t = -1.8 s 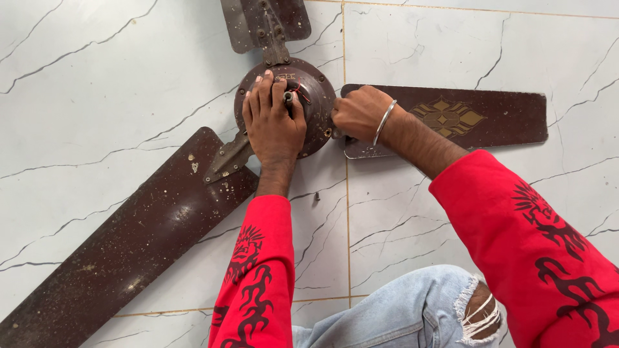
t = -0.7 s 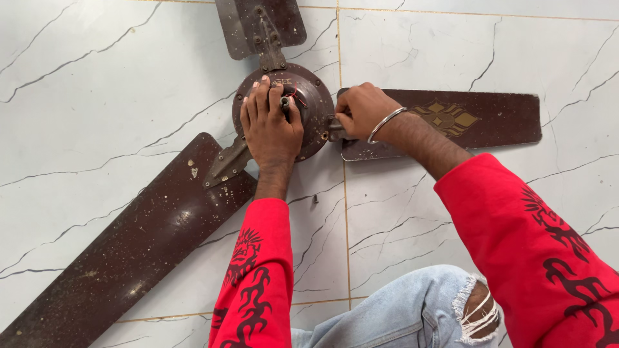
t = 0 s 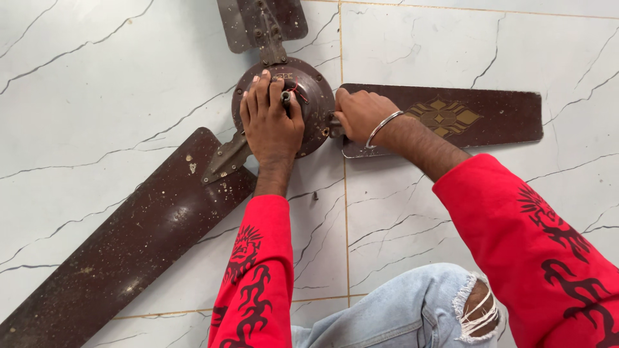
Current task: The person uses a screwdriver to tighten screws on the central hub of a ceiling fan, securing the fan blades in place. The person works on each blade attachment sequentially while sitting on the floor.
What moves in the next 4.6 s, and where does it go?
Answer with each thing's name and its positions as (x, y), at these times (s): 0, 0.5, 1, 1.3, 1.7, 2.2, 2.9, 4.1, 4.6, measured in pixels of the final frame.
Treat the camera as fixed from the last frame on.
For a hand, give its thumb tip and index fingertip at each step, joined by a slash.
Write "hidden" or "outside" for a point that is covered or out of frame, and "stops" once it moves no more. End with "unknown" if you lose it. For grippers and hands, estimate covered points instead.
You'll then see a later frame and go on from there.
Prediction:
small screwdriver: hidden hidden hidden (339, 113) (338, 114) hidden hidden (371, 111) (357, 104)
right hand: (340, 116)/(347, 107) (347, 127)/(342, 109) (343, 113)/(349, 106) (342, 108)/(346, 107) (344, 115)/(352, 120) (351, 116)/(352, 116) (344, 117)/(346, 116) (377, 114)/(372, 113) (352, 101)/(351, 99)

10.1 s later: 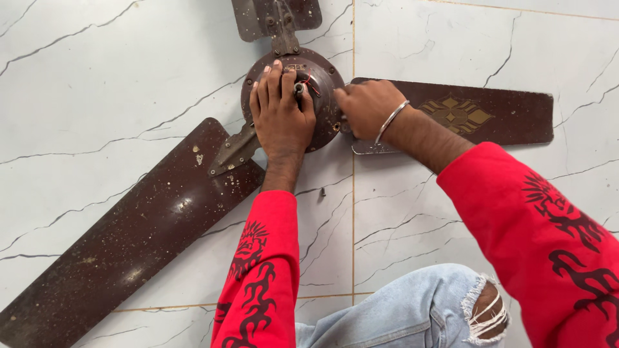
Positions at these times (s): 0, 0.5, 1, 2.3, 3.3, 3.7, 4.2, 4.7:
right hand: (353, 112)/(351, 101) (353, 104)/(361, 104) (354, 106)/(356, 104) (358, 101)/(359, 103) (350, 106)/(366, 112) (352, 122)/(351, 103) (349, 109)/(350, 108) (358, 109)/(353, 107)

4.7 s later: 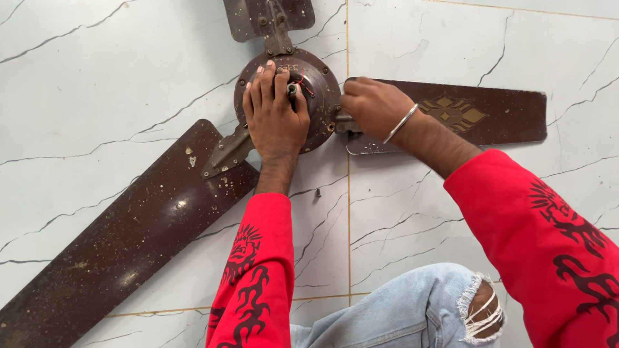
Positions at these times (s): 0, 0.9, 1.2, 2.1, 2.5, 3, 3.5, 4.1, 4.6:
right hand: (354, 108)/(349, 106) (353, 108)/(355, 118) (355, 108)/(353, 116) (354, 106)/(351, 106) (349, 106)/(356, 104) (351, 101)/(350, 100) (348, 101)/(357, 108) (348, 104)/(355, 107) (349, 98)/(360, 119)

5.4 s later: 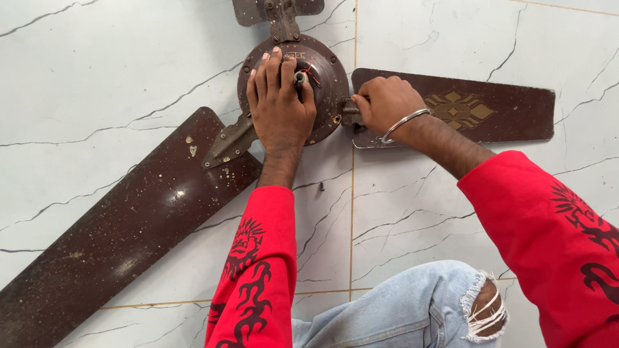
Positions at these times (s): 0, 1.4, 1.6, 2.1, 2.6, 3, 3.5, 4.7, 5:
small screwdriver: (358, 99) (361, 99) (355, 102) (365, 97) (358, 104) (361, 105) (372, 116) (340, 176) (339, 179)
small dark screw: (343, 101) (343, 101) (343, 101) (343, 101) (343, 101) (361, 101) (380, 102) (326, 182) (325, 186)
right hand: (356, 98)/(364, 105) (360, 97)/(358, 97) (367, 102)/(351, 97) (360, 95)/(367, 92) (351, 108)/(352, 103) (359, 98)/(354, 107) (383, 107)/(373, 115) (330, 186)/(325, 182) (328, 188)/(325, 183)

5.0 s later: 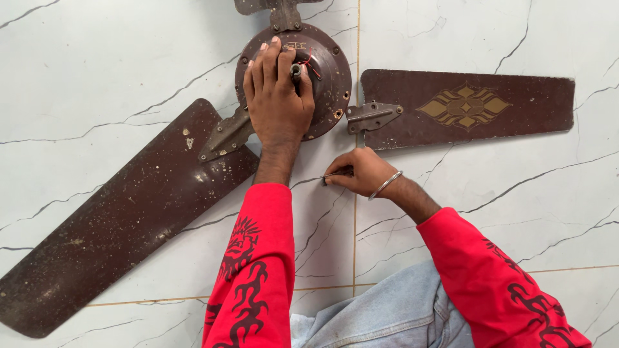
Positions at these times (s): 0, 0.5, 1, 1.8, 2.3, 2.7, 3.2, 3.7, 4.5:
brown ceiling fan: (293, 82) (293, 83) (295, 83) (298, 83) (298, 88) (291, 87) (288, 99) stops
small screwdriver: (342, 172) (345, 167) (352, 165) (348, 171) (367, 148) (371, 145) (378, 130) (377, 120) (376, 118)
left hand: (301, 71)/(291, 51) (301, 72)/(291, 52) (302, 72)/(292, 53) (306, 70)/(302, 55) (314, 83)/(315, 46) (293, 64)/(294, 42) (294, 77)/(307, 58) (297, 84)/(309, 66) (296, 80)/(305, 62)
right hand: (330, 182)/(328, 176) (334, 167)/(335, 170) (339, 164)/(342, 167) (336, 169)/(338, 172) (353, 142)/(354, 142) (357, 137)/(356, 137) (370, 126)/(363, 118) (366, 118)/(361, 108) (366, 116)/(362, 110)

